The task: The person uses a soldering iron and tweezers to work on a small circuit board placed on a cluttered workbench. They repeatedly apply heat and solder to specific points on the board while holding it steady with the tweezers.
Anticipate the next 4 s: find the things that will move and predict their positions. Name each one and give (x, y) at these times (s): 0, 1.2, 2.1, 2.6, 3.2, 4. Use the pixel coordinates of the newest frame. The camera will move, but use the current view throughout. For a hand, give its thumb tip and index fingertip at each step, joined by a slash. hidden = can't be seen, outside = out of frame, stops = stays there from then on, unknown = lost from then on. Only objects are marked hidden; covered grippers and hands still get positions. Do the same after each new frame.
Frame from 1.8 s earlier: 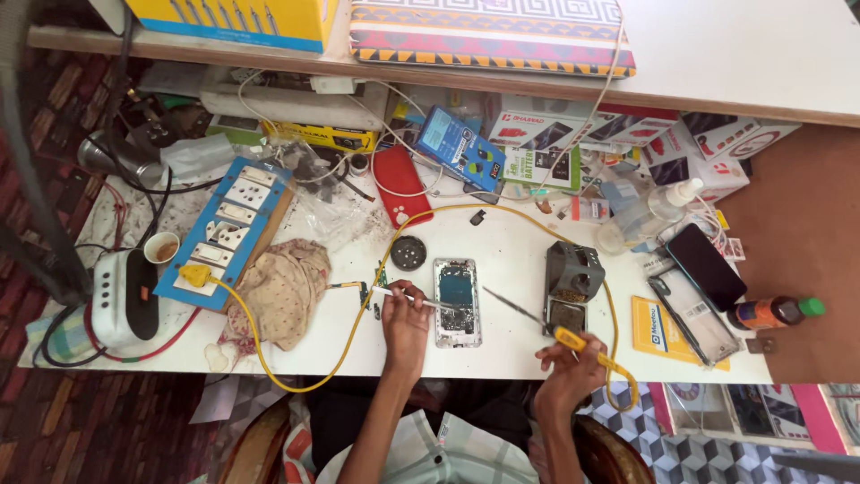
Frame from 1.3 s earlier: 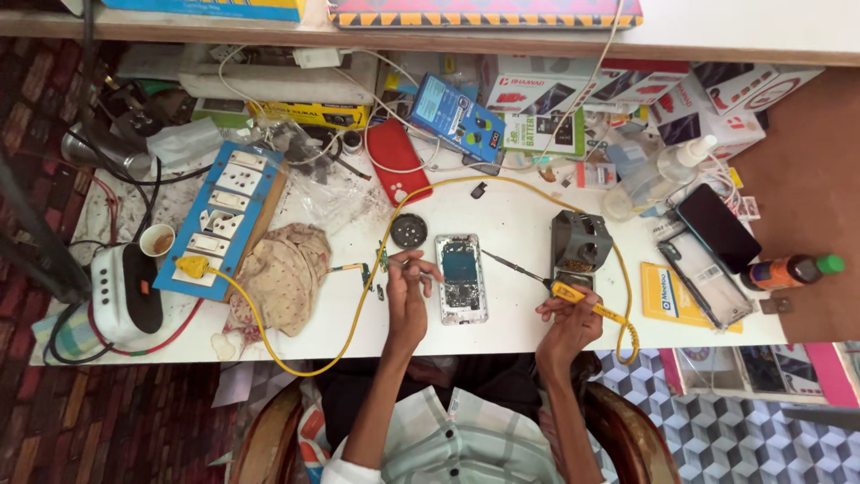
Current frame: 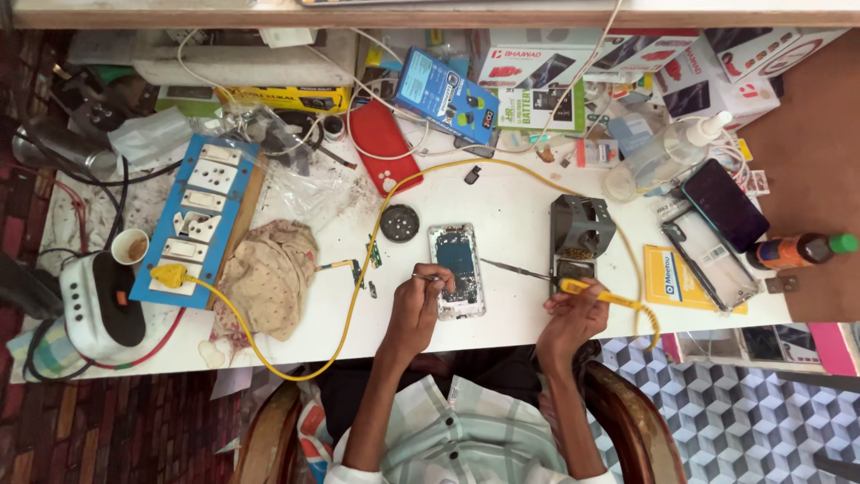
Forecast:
yellow soldering iron: (571, 285) (557, 293) (553, 293) (553, 296) (555, 303) (562, 309)
metal tweezers: (430, 278) (428, 279) (425, 280) (425, 278) (423, 278) (393, 280)
left hand: (439, 280)/(444, 280) (438, 279)/(442, 287) (434, 276)/(441, 284) (435, 277)/(440, 287) (433, 276)/(437, 287) (381, 276)/(398, 271)
right hand: (600, 288)/(581, 278) (581, 286)/(566, 288) (576, 283)/(560, 288) (580, 288)/(562, 292) (581, 295)/(563, 302) (594, 307)/(576, 305)

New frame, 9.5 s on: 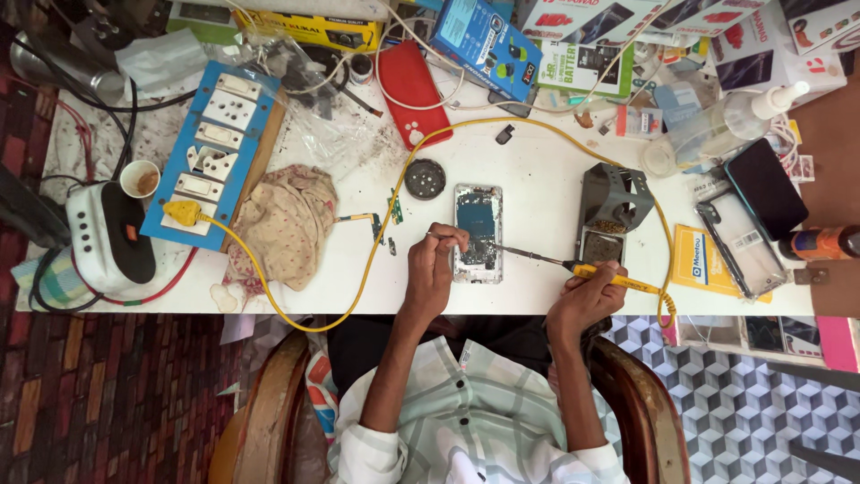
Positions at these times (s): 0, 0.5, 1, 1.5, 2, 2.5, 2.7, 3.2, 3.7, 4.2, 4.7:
yellow soldering iron: (583, 270) (586, 271) (584, 274) (587, 274) (580, 273) (577, 280) (571, 288) (555, 307) (554, 307) (575, 308) (592, 278)
right hand: (617, 263)/(593, 270) (620, 268)/(597, 271) (618, 268)/(595, 278) (622, 265)/(598, 272) (612, 266)/(588, 270) (605, 276)/(585, 274) (593, 289)/(578, 284) (567, 309)/(561, 318) (566, 311)/(558, 316) (596, 317)/(585, 307) (628, 281)/(603, 276)

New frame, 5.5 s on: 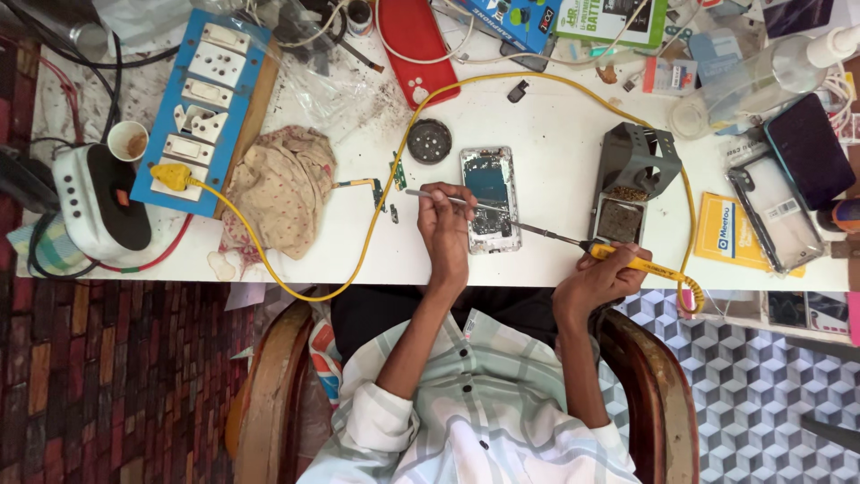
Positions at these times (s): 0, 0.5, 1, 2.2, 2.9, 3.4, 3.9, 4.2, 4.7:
metal tweezers: (450, 200) (446, 193) (462, 201) (457, 199) (465, 215) (461, 210) stops
left hand: (439, 189)/(453, 192) (446, 186)/(462, 190) (465, 192)/(475, 199) (456, 195)/(480, 203) (468, 215)/(481, 219) (465, 209)/(484, 214) stops
right hand: (636, 247)/(618, 249) (634, 246)/(613, 251) (627, 242)/(606, 248) (625, 239)/(604, 245) (647, 236)/(622, 250) (636, 238)/(619, 244) (634, 234)/(612, 243) (630, 231)/(607, 240) (628, 228)/(608, 239)

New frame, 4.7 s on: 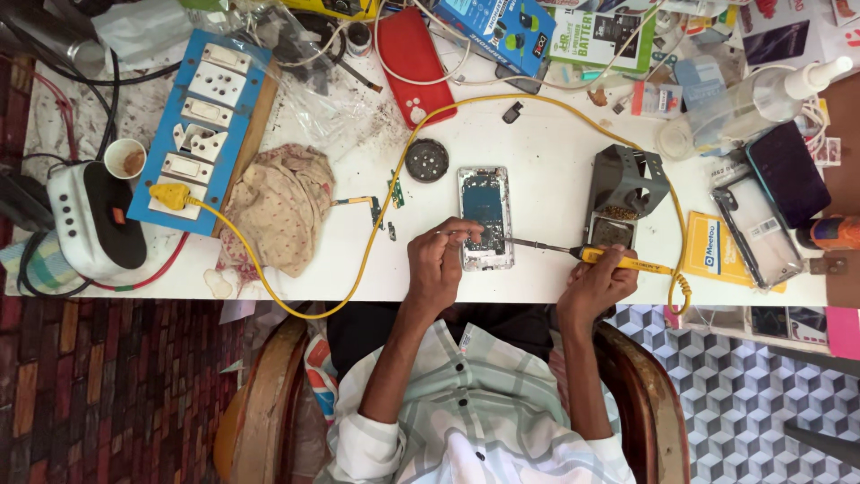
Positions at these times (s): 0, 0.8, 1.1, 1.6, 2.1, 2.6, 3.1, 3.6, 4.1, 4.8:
right hand: (621, 246)/(600, 257) (624, 253)/(603, 263) (622, 251)/(599, 260) (626, 254)/(605, 263) (627, 261)/(609, 268) (626, 260)/(608, 267) (620, 251)/(599, 261) (622, 248)/(600, 255) (621, 246)/(599, 254) (620, 267)/(605, 262)

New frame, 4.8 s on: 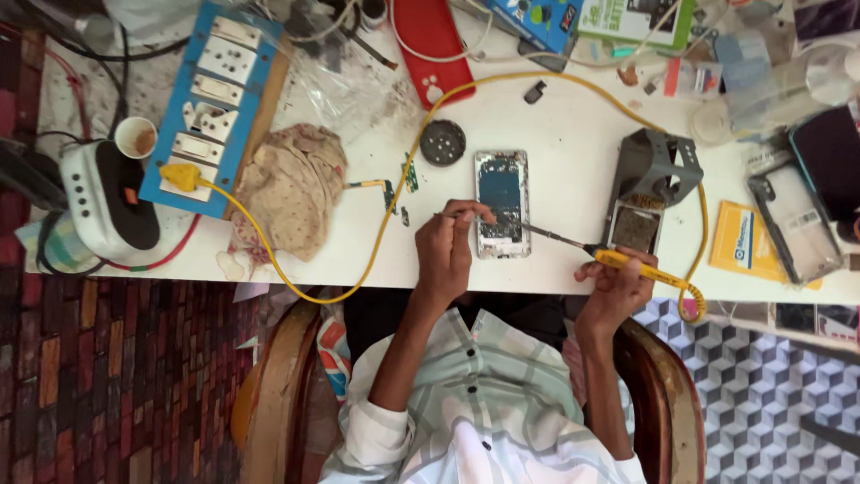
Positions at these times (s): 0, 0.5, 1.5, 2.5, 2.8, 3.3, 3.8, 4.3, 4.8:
yellow soldering iron: (606, 255) (605, 261) (603, 263) (602, 259) (598, 262) (578, 298) (564, 299) (572, 301) (587, 278)
right hand: (640, 259)/(624, 253) (628, 257)/(626, 258) (626, 259)/(622, 263) (619, 254)/(619, 259) (617, 258)/(616, 263) (580, 302)/(588, 298) (557, 306)/(573, 304) (576, 309)/(584, 300) (602, 277)/(600, 278)

